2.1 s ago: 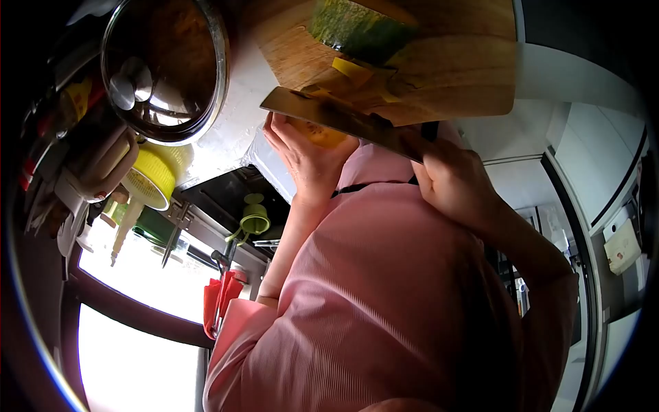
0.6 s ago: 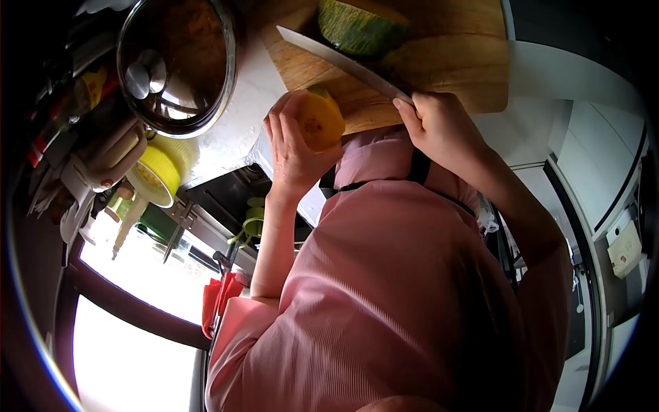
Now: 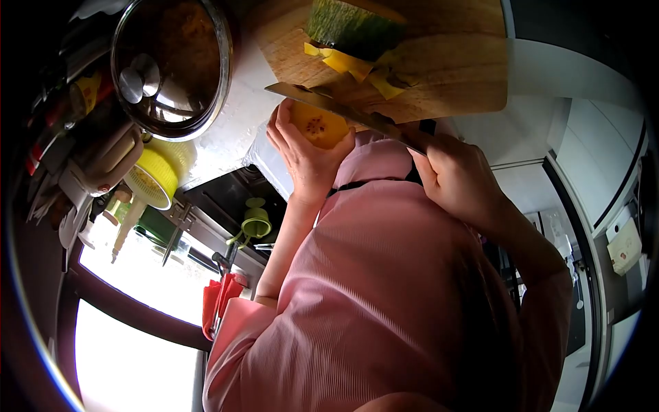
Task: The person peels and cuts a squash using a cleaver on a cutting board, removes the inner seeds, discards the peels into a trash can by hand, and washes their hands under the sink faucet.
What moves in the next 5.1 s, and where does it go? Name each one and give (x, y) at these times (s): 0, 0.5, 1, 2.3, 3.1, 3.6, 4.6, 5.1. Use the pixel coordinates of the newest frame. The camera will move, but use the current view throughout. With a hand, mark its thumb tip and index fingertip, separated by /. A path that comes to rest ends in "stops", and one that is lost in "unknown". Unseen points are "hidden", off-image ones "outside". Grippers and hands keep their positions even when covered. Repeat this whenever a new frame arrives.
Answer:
steel cleaver: (340, 109) (335, 99) (328, 91) (329, 77) (336, 113) (332, 111) (325, 71) (328, 89)
right hand: (416, 151)/(406, 134) (408, 147)/(429, 160) (393, 136)/(416, 149) (399, 118)/(432, 137) (417, 157)/(406, 132) (413, 151)/(398, 132) (378, 111)/(403, 125) (397, 122)/(419, 133)

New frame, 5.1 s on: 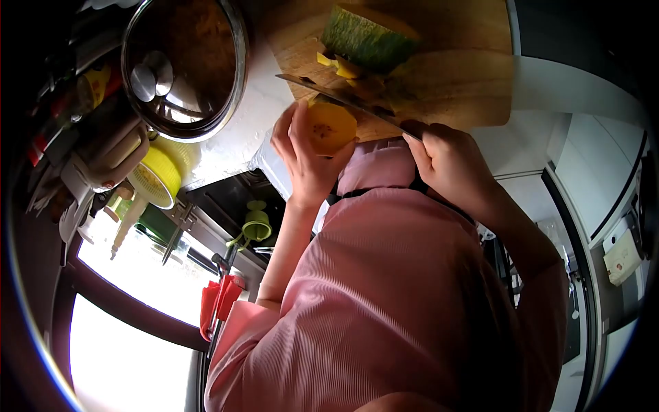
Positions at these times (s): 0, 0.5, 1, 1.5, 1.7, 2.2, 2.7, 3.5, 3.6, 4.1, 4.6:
steel cleaver: (342, 100) (343, 125) (345, 120) (326, 106) (330, 106) (334, 94) (341, 88) (335, 135) (335, 135) (327, 123) (319, 112)
yellow squash section with seeds: (329, 126) (325, 104) (320, 108) (314, 116) (316, 116) (321, 114) (325, 125) (319, 108) (318, 108) (312, 109) (306, 120)
left hand: (349, 140)/(311, 107) (345, 135)/(342, 133) (345, 131)/(346, 130) (351, 128)/(351, 124) (350, 128)/(351, 124) (351, 131)/(350, 127) (343, 138)/(320, 115) (349, 140)/(326, 129) (347, 140)/(326, 129) (342, 134)/(332, 137) (346, 134)/(335, 130)
right hand: (406, 136)/(427, 147) (432, 168)/(417, 135) (430, 161)/(415, 140) (406, 145)/(409, 140) (404, 140)/(410, 141) (387, 128)/(406, 137) (401, 129)/(422, 141) (423, 175)/(405, 140) (422, 173)/(406, 141) (408, 155)/(400, 145) (398, 147)/(396, 140)

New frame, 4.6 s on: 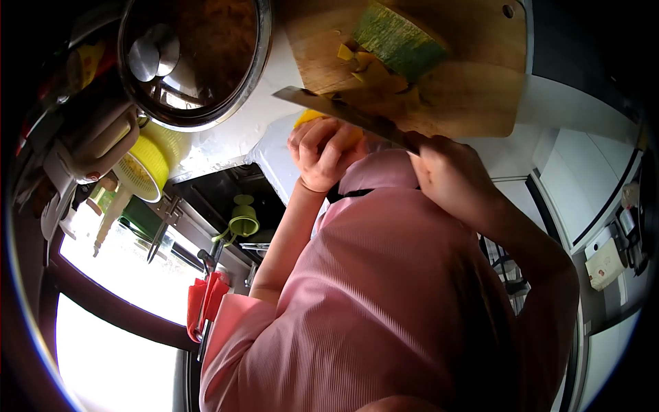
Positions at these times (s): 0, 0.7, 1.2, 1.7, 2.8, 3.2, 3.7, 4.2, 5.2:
steel cleaver: (338, 109) (359, 67) (357, 68) (348, 57) (404, 145) (389, 151) (385, 150) (381, 148) (404, 86)
yellow squash section with seeds: (321, 116) (338, 126) (319, 154) (538, 58) (497, 41) stops
green-skinned solid squash section: (399, 42) (399, 42) (399, 42) (399, 42) (399, 42) (423, 46) (420, 45) (409, 55) (343, 130)
pile of squash peels: (379, 75) hidden hidden hidden (385, 113) (428, 147) (428, 147) (428, 147) (413, 71)
left hand: (360, 135)/(352, 130) (361, 140)/(324, 101) (258, 164)/(316, 111) (521, 81)/(552, 32) (401, 177)/(404, 109) (395, 72)/(444, 39) (391, 51)/(422, 32) (374, 94)/(415, 72) (336, 153)/(316, 126)
right hand: (417, 153)/(415, 146) (408, 118)/(429, 136) (410, 120)/(426, 132) (409, 120)/(417, 122) (448, 168)/(435, 151) (454, 175)/(450, 157) (444, 176)/(442, 160) (443, 174)/(440, 160) (456, 136)/(470, 145)

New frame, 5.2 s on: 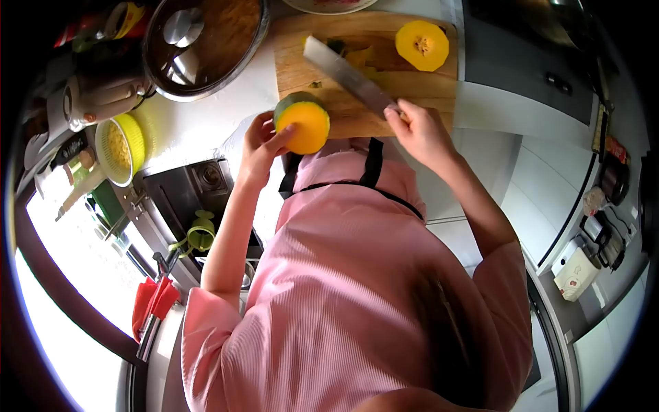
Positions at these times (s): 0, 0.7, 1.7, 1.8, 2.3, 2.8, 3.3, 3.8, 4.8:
steel cleaver: (348, 76) (335, 84) (318, 119) (318, 119) (316, 112) (308, 104) (309, 97) (302, 86) (312, 115)
green-skinned solid squash section: (302, 123) (302, 110) (313, 94) (313, 94) (314, 94) (316, 92) (311, 107) (311, 109) (310, 95)
left hand: (293, 125)/(281, 114) (316, 129)/(303, 100) (331, 132)/(323, 116) (331, 132)/(324, 116) (331, 128)/(324, 118) (330, 129)/(323, 119) (334, 124)/(326, 117) (336, 127)/(326, 114) (326, 135)/(319, 113)
right hand: (389, 111)/(403, 121) (384, 123)/(388, 123) (384, 157)/(367, 127) (384, 159)/(368, 127) (385, 153)/(372, 125) (377, 138)/(366, 117) (369, 129)/(357, 107) (357, 112)/(363, 114) (383, 153)/(369, 122)

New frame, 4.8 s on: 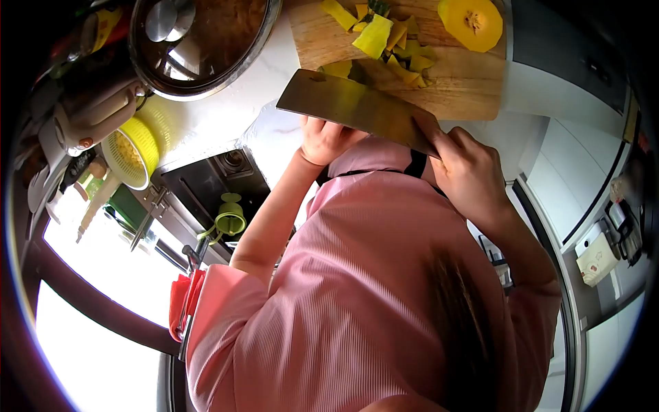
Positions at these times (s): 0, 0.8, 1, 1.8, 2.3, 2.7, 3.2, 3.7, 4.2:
steel cleaver: (350, 106) (342, 100) (342, 93) (333, 66) (368, 51) (341, 113) (347, 118) (324, 108) (341, 92)
green-skinned solid squash section: (341, 74) (344, 75) (346, 91) (353, 99) (352, 99) (335, 81) (336, 82) (333, 84) (340, 106)
left hand: (365, 121)/(356, 99) (371, 119)/(358, 99) (372, 117)/(352, 103) (379, 114)/(362, 98) (375, 127)/(351, 75) (344, 121)/(320, 101) (344, 119)/(328, 101) (345, 114)/(328, 96) (347, 105)/(316, 91)
right hand: (436, 153)/(422, 117) (429, 150)/(417, 119) (426, 145)/(416, 116) (399, 103)/(400, 100) (415, 104)/(429, 119) (426, 152)/(413, 121) (432, 157)/(414, 124) (413, 136)/(391, 105) (419, 122)/(414, 114)

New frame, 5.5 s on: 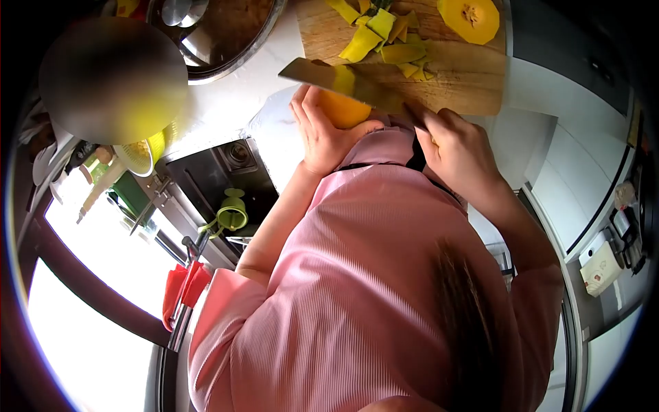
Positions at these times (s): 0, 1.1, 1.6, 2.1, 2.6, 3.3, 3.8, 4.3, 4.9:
steel cleaver: (345, 82) (339, 77) (342, 71) (351, 49) (353, 89) (352, 80) (341, 66) (364, 42) (356, 89)
left hand: (377, 120)/(325, 82) (365, 100)/(333, 85) (366, 101)/(335, 84) (358, 127)/(334, 73) (372, 116)/(325, 82) (359, 100)/(329, 81) (361, 98)/(329, 78) (353, 127)/(347, 70) (366, 107)/(326, 81)
right hand: (421, 129)/(422, 117) (415, 115)/(412, 103) (410, 103)/(416, 103) (404, 88)/(421, 103) (428, 132)/(418, 108) (426, 120)/(431, 120) (401, 92)/(417, 103) (410, 86)/(432, 105) (435, 131)/(421, 104)

